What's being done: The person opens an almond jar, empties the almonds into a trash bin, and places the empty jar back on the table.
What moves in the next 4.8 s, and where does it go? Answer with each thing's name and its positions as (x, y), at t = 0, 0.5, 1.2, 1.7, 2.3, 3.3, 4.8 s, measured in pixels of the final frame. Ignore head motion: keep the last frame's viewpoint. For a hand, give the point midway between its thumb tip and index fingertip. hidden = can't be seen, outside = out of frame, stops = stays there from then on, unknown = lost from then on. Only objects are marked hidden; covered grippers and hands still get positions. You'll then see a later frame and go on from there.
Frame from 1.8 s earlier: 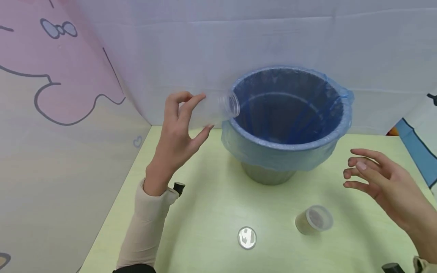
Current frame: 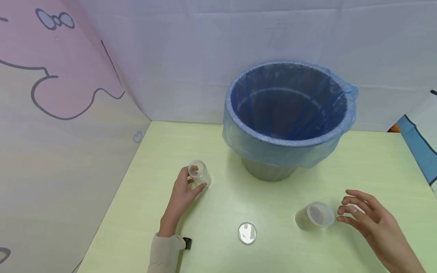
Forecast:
clear plastic almond jar: (313, 217) (313, 217) (313, 217) (310, 210) (295, 197) (275, 198) (259, 197)
translucent plastic jar lid: (320, 214) (320, 214) (321, 214) (322, 209) (313, 198) (296, 201) (271, 197)
brown almonds: (305, 219) (305, 219) (305, 219) (301, 209) (287, 196) (267, 197) (253, 199)
left hand: (199, 177) (198, 178) (191, 171) (197, 173) (223, 183) (261, 201) (255, 195)
right hand: (346, 199) (329, 211) (309, 215) (310, 208) (303, 198) (285, 200) (265, 195)

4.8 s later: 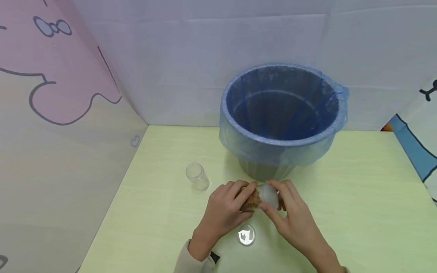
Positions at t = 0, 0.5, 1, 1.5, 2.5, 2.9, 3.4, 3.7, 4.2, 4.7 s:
clear plastic almond jar: (257, 197) (254, 206) (250, 213) (248, 202) (251, 203) (252, 203) (251, 203) (251, 203) (252, 202) (252, 199)
translucent plastic jar lid: (268, 197) (270, 202) (266, 210) (263, 198) (266, 201) (268, 200) (266, 201) (266, 202) (268, 200) (268, 197)
brown almonds: (251, 199) (247, 208) (243, 214) (242, 205) (247, 206) (248, 206) (246, 205) (246, 206) (248, 204) (248, 201)
left hand: (253, 195) (253, 205) (255, 212) (247, 203) (250, 205) (251, 204) (249, 203) (248, 204) (252, 203) (251, 200)
right hand: (262, 195) (259, 201) (257, 207) (258, 198) (266, 198) (266, 202) (266, 204) (262, 206) (266, 201) (266, 199)

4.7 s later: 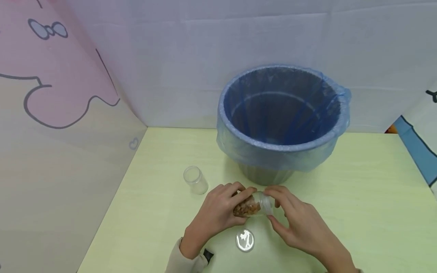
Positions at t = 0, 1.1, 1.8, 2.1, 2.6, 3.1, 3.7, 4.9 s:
clear plastic almond jar: (251, 204) (248, 204) (240, 196) (235, 188) (231, 176) (224, 161) (224, 129) (235, 91)
translucent plastic jar lid: (267, 203) (276, 202) (284, 209) (284, 216) (286, 229) (287, 232) stops
brown almonds: (247, 206) (244, 206) (235, 198) (229, 190) (226, 179) (218, 164) (217, 133) (229, 95)
left hand: (250, 205) (248, 204) (239, 196) (233, 187) (229, 174) (222, 159) (221, 129) (234, 91)
right hand: (265, 205) (274, 201) (278, 207) (282, 214) (285, 230) (285, 233) (289, 219) (355, 110)

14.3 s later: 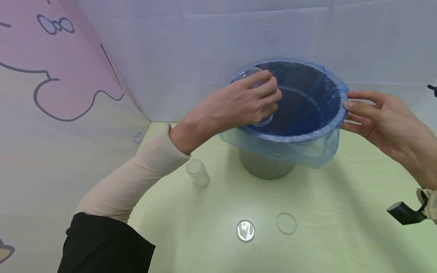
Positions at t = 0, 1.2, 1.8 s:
clear plastic almond jar: (255, 97) (263, 109) (255, 98)
left hand: (259, 91) (260, 91) (242, 97)

